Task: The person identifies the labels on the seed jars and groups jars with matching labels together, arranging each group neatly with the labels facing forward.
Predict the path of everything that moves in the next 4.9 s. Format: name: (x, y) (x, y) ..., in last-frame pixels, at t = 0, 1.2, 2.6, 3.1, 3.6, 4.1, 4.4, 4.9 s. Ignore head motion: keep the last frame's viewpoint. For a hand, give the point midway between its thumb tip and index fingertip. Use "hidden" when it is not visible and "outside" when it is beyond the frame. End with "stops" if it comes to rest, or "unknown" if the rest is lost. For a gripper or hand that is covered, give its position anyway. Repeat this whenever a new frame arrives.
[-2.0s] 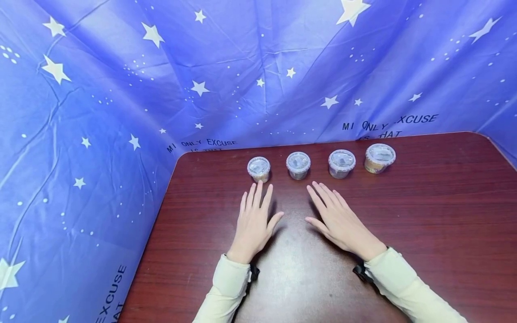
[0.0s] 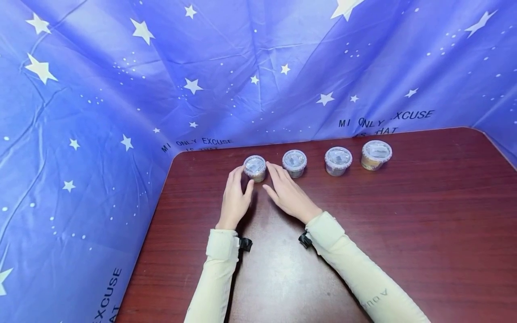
seed jar with yellow label: (255, 169) (255, 169) (257, 172) (259, 174) (265, 179) (276, 183) (280, 186) (281, 188)
left hand: (252, 173) (251, 169) (253, 171) (254, 173) (258, 177) (274, 179) (278, 180) (278, 180)
right hand: (269, 174) (265, 169) (267, 168) (270, 171) (278, 176) (288, 181) (292, 182) (293, 184)

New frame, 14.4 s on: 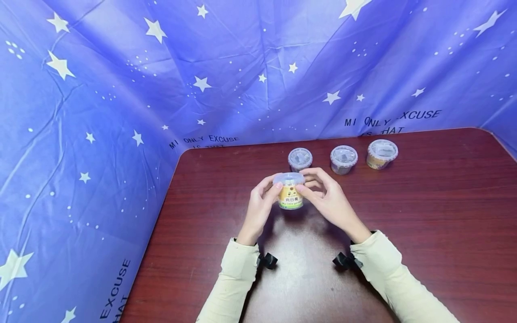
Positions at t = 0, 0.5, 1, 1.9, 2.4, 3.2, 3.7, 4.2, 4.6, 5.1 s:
seed jar with yellow label: (289, 191) (290, 193) (286, 188) (279, 186) (278, 188) (280, 191) stops
left hand: (287, 180) (288, 181) (283, 179) (276, 179) (276, 183) (277, 188) (276, 187) (276, 181) (278, 175) (285, 167)
right hand: (303, 181) (301, 183) (297, 179) (289, 181) (288, 186) (288, 190) (288, 190) (293, 185) (298, 180) (307, 172)

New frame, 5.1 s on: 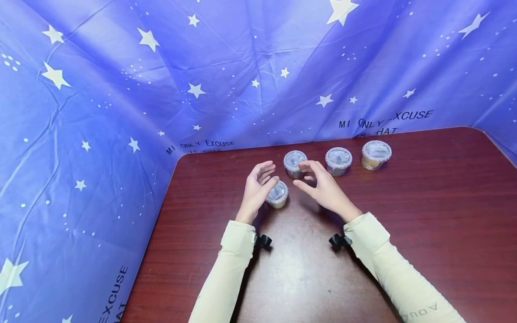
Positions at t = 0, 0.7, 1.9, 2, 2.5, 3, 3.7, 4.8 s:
seed jar with purple label: (295, 164) (295, 164) (293, 165) (293, 165) (291, 164) (293, 163) (294, 165) (295, 176)
left hand: (279, 170) (284, 163) (289, 164) (289, 165) (286, 163) (287, 162) (287, 163) (285, 170)
right hand: (301, 174) (305, 165) (304, 164) (304, 164) (304, 163) (306, 161) (307, 163) (307, 169)

